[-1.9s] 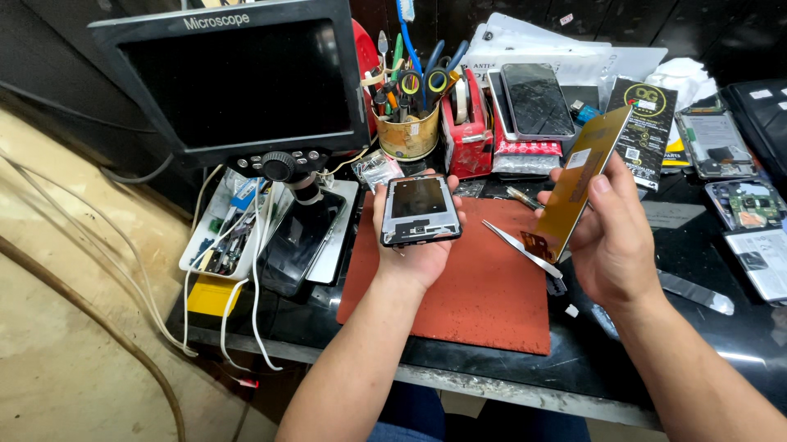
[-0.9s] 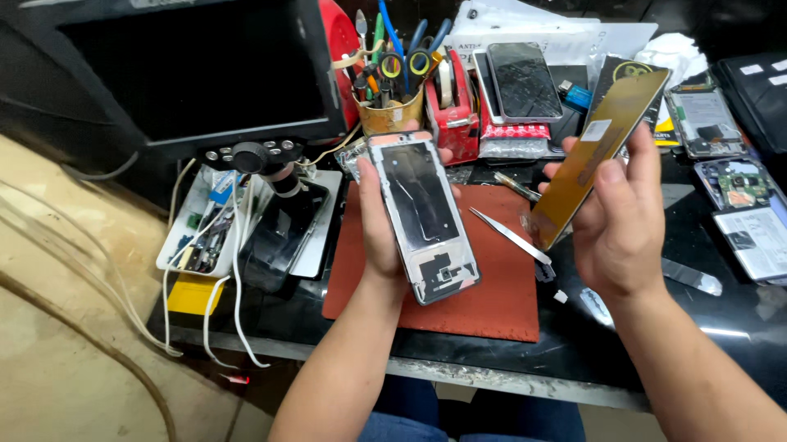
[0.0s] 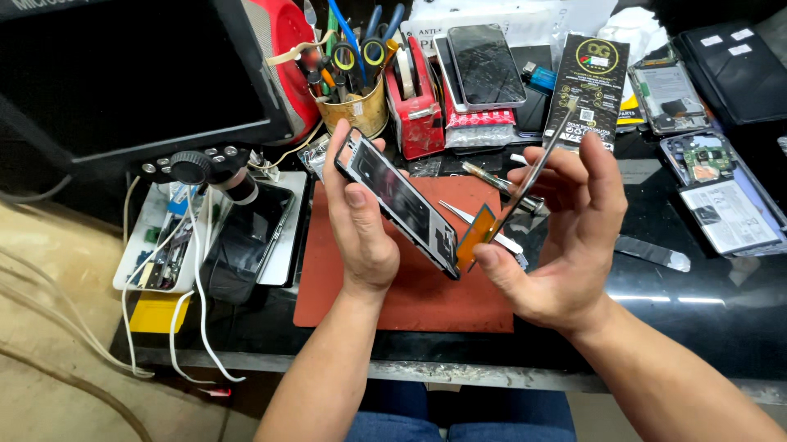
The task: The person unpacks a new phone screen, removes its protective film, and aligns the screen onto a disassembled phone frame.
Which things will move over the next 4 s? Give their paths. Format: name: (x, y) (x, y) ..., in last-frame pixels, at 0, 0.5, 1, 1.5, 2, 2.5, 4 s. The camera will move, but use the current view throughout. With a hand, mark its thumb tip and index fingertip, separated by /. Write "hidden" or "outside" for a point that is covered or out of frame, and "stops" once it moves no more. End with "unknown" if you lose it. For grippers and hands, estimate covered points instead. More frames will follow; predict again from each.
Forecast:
disassembled phone frame: (398, 203) (400, 198) (386, 196) (372, 207) (370, 212) (369, 211) (389, 208)
new phone screen with gold back: (523, 190) (510, 197) (533, 202) (615, 257) (564, 259) (544, 264) (522, 206)
left hand: (353, 192)/(344, 131) (358, 191)/(339, 133) (338, 188)/(316, 133) (356, 270)/(274, 180) (370, 279)/(270, 191) (370, 278)/(270, 192) (387, 261)/(318, 157)
right hand: (485, 252)/(590, 144) (465, 253)/(587, 168) (484, 258)/(616, 171) (528, 269)/(630, 170) (487, 282)/(641, 237) (474, 271)/(614, 264) (486, 259)/(578, 157)

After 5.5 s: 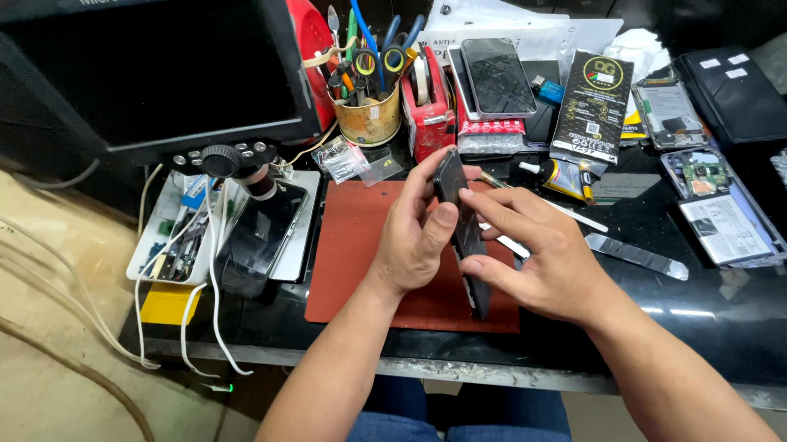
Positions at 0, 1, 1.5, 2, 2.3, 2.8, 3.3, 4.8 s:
disassembled phone frame: (455, 233) (422, 218) (423, 226) (425, 216) (441, 199) (452, 193) (421, 216) (436, 219)
new phone screen with gold back: (465, 233) (423, 214) (425, 223) (429, 211) (442, 193) (453, 186) (424, 213) (440, 219)
left hand: (450, 207)/(453, 151) (364, 169)/(416, 165) (384, 173)/(439, 164) (365, 173)/(416, 148) (364, 163)/(403, 138) (371, 159)/(405, 140) (382, 157)/(410, 172) (420, 164)/(424, 201)
right hand: (463, 264)/(462, 197) (479, 261)/(478, 241) (465, 282)/(491, 238) (487, 254)/(481, 234) (526, 197)/(517, 196) (537, 187)/(522, 185) (444, 279)/(455, 258) (431, 294)/(457, 282)

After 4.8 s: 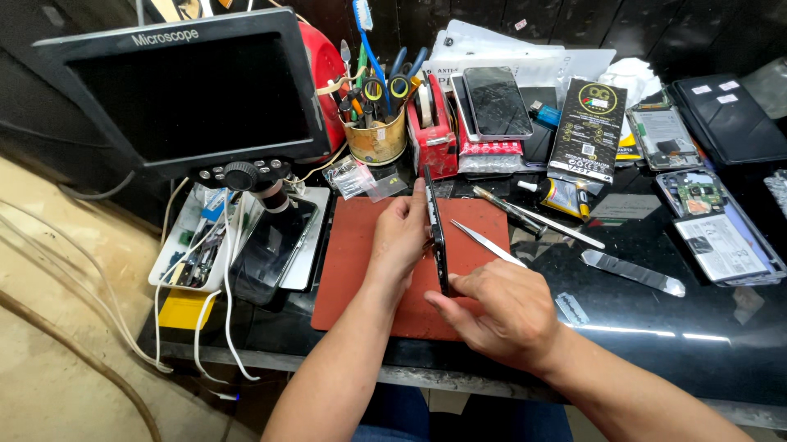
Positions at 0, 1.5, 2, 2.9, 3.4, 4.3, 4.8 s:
disassembled phone frame: (435, 231) (443, 220) (449, 230) (452, 233) (466, 215) (458, 258) (473, 218)
new phone screen with gold back: (439, 231) (442, 217) (444, 233) (447, 234) (465, 213) (458, 254) (473, 211)
left hand: (422, 180)/(426, 215) (405, 182)/(395, 158) (433, 194)/(434, 166) (436, 196)/(438, 172) (420, 187)/(410, 164) (449, 223)/(456, 206) (403, 180)/(446, 171)
right hand: (429, 299)/(453, 288) (512, 233)/(499, 204) (455, 276)/(470, 247) (455, 268)/(469, 245) (530, 202)/(532, 181) (500, 254)/(490, 249) (521, 227)/(526, 232)

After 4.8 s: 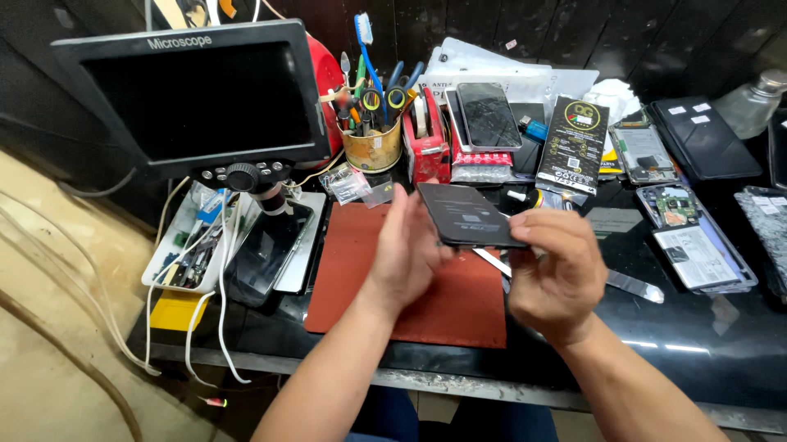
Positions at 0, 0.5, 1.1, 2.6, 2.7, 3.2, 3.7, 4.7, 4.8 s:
disassembled phone frame: (467, 221) (426, 242) (430, 247) (427, 251) stops
new phone screen with gold back: (467, 215) (426, 237) (432, 242) (429, 246) stops
left hand: (400, 186)/(441, 179) (404, 205)/(415, 201) (414, 211)/(425, 207) (402, 205)/(409, 198) stops
right hand: (513, 230)/(517, 235) (454, 252)/(453, 248) (435, 285)/(428, 262) (440, 290)/(436, 275) (440, 289)/(436, 277) (436, 298)/(434, 274) (440, 295)/(435, 280) stops

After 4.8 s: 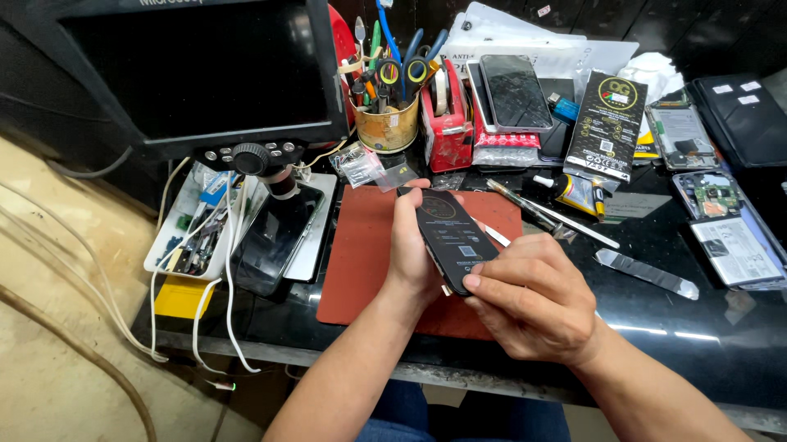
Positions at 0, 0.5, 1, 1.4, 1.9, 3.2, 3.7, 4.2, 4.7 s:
disassembled phone frame: (450, 243) (443, 238) (446, 232) (446, 231) (448, 230) (465, 181) (469, 187) (470, 211) (475, 215)
new phone screen with gold back: (453, 238) (448, 233) (452, 227) (451, 226) (453, 225) (461, 183) (464, 188) (465, 213) (471, 216)
left hand: (422, 187)/(430, 182) (383, 181)/(426, 179) (393, 178)/(429, 168) (392, 178)/(430, 171) (394, 174)/(461, 179) (457, 194)/(434, 148) (461, 202)/(432, 150) (439, 186)/(429, 147) (449, 188)/(448, 167)
right hand: (471, 293)/(466, 284) (481, 298)/(474, 282) (492, 292)/(491, 276) (492, 291)/(491, 275) (490, 297)/(484, 279) (517, 235)/(527, 230) (506, 243)/(518, 243) (499, 265)/(508, 261) (498, 264)/(511, 267)

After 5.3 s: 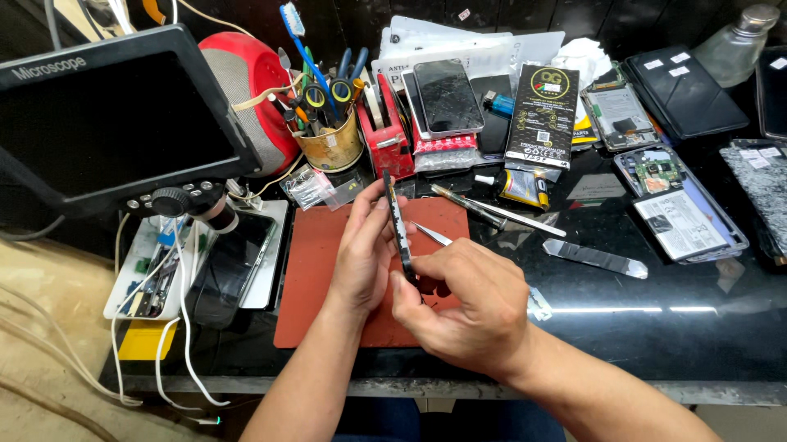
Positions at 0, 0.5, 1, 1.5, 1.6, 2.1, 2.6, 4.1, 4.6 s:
disassembled phone frame: (400, 228) (388, 240) (388, 242) (388, 243) (388, 242) (389, 243) (391, 250) (375, 224) (378, 237)
new phone screen with gold back: (396, 230) (385, 240) (384, 242) (384, 243) (384, 242) (385, 243) (387, 251) (378, 219) (406, 207)
left hand: (381, 203)/(388, 182) (369, 196)/(381, 195) (376, 197)/(379, 202) (365, 194)/(380, 200) (367, 194)/(379, 200) (365, 194)/(375, 198) (367, 195)/(376, 199) (370, 191)/(335, 148) (372, 187)/(329, 145)
right hand: (403, 269)/(413, 277) (395, 281)/(403, 284) (389, 288)/(400, 289) (393, 287)/(404, 291) (391, 287)/(403, 289) (394, 288)/(405, 289) (392, 307)/(404, 297) (384, 274)/(389, 216) (403, 261)/(411, 203)

